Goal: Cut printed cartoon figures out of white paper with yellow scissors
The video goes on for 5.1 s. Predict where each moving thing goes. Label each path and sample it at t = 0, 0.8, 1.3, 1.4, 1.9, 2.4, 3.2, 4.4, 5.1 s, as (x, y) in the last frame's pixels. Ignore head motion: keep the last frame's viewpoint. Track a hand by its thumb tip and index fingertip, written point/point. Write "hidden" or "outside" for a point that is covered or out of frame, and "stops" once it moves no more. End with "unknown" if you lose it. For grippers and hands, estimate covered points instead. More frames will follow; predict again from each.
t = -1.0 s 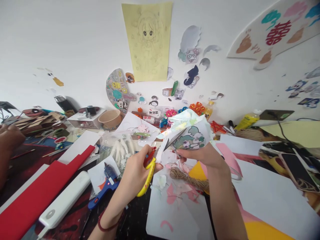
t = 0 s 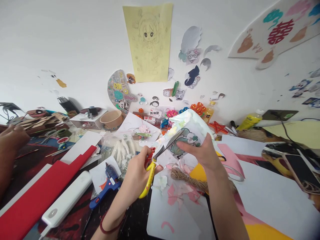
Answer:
paper with green cartoon figure: (186, 139) (182, 142) (183, 141) (183, 141) (183, 142) (183, 145) (186, 148) (186, 142) (185, 141)
right hand: (176, 143)/(180, 138) (171, 147)/(174, 138) (173, 145)/(177, 135) (174, 144)/(178, 133) (172, 149)/(174, 138) (175, 141)/(176, 137) (177, 144)/(183, 147) (178, 142)/(193, 149) (177, 145)/(193, 151)

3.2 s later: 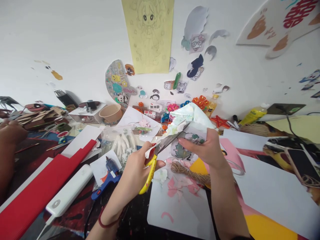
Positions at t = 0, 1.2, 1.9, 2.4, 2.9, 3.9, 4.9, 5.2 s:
yellow and red handled scissors: (155, 154) (152, 153) (154, 154) (155, 155) (159, 156) (167, 163) (167, 142) (174, 135)
paper with green cartoon figure: (187, 143) (188, 137) (186, 136) (186, 140) (187, 144) (193, 151) (195, 142) (199, 135)
left hand: (161, 157)/(152, 158) (155, 159)/(145, 156) (161, 158)/(151, 159) (161, 159)/(151, 159) (166, 159)/(155, 162) (173, 168)/(161, 170) (184, 147)/(172, 143) (186, 137)/(173, 134)
right hand: (178, 139)/(184, 141) (179, 137)/(195, 144) (178, 139)/(195, 146) (176, 145)/(188, 149) (180, 146)/(189, 149) (189, 154)/(208, 151) (188, 146)/(200, 149) (190, 138)/(198, 142)

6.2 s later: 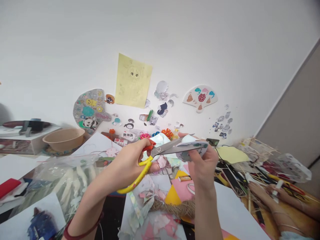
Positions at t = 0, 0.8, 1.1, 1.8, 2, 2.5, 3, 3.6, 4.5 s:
yellow and red handled scissors: (153, 154) (150, 154) (151, 154) (152, 153) (152, 152) (153, 152) (154, 151) (155, 151) (145, 140)
left hand: (156, 163)/(150, 154) (155, 166)/(148, 156) (155, 167)/(147, 156) (153, 163)/(146, 156) (158, 164)/(147, 155) (155, 163)/(148, 154) (158, 161)/(149, 154) (156, 162)/(147, 157) (143, 141)/(145, 140)
right hand: (187, 145)/(186, 144) (181, 149)/(182, 148) (182, 149)/(183, 150) (181, 148)/(180, 148) (182, 148)/(181, 147) (178, 148)/(183, 157) (179, 147)/(186, 158) (176, 148)/(184, 160) (184, 145)/(182, 152)

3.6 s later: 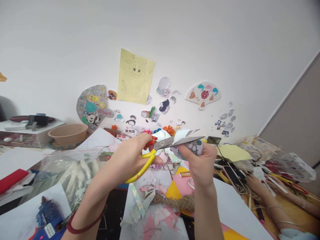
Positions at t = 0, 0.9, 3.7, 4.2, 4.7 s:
yellow and red handled scissors: (157, 146) (147, 136) (134, 128) hidden hidden
paper with green cartoon figure: (187, 147) (187, 148) hidden (149, 143) (145, 142)
left hand: (158, 156)/(149, 151) (144, 136)/(147, 135) (136, 133)/(132, 129) unknown
right hand: (178, 143)/(186, 155) (186, 140)/(183, 147) unknown

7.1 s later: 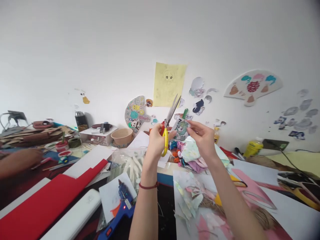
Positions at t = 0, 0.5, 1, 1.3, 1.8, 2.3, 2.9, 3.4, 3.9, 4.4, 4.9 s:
yellow and red handled scissors: (166, 127) (183, 129) (187, 129) (190, 129) (192, 133) (194, 139) stops
paper with green cartoon figure: (181, 128) (198, 133) (221, 134) (221, 137) (223, 136) (227, 136) (227, 137) (227, 137) (225, 136) (223, 139) (221, 139)
left hand: (180, 132)/(168, 131) (200, 135)/(185, 133) unknown
right hand: (186, 129)/(185, 122) (197, 137)/(193, 137) (218, 130)/(216, 133) (217, 134)/(218, 131) (229, 129)/(229, 127) (232, 131)/(233, 128) (235, 131)/(233, 131) (234, 130)/(232, 131) (231, 131)/(229, 130) (226, 131)/(225, 132) (225, 132)/(224, 132)

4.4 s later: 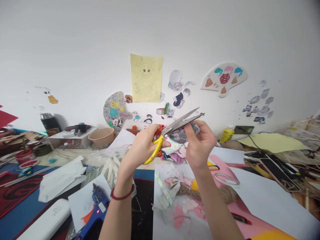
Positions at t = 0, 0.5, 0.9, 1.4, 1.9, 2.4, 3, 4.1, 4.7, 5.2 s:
yellow and red handled scissors: (163, 133) (162, 134) (162, 135) (156, 128) (152, 124) (161, 128) (158, 128) (163, 126) (168, 137) (168, 136)
paper with green cartoon figure: (184, 131) (183, 131) (183, 131) (181, 132) (183, 139) (182, 140) (180, 138) (180, 135) (190, 134) (190, 134)
left hand: (170, 140)/(161, 137) (169, 141)/(159, 141) (170, 141)/(155, 143) (161, 132)/(157, 134) (158, 128)/(149, 125) (180, 138)/(166, 136) (178, 137)/(164, 134) (171, 135)/(161, 132) (174, 143)/(163, 137) (177, 143)/(164, 139)
right hand: (186, 123)/(186, 124) (186, 123)/(186, 124) (185, 124)/(185, 124) (184, 123)/(184, 125) (184, 126)/(184, 122) (185, 125)/(185, 124) (186, 126)/(186, 124) (189, 126)/(190, 124) (196, 127)/(198, 126) (197, 128)/(198, 124)

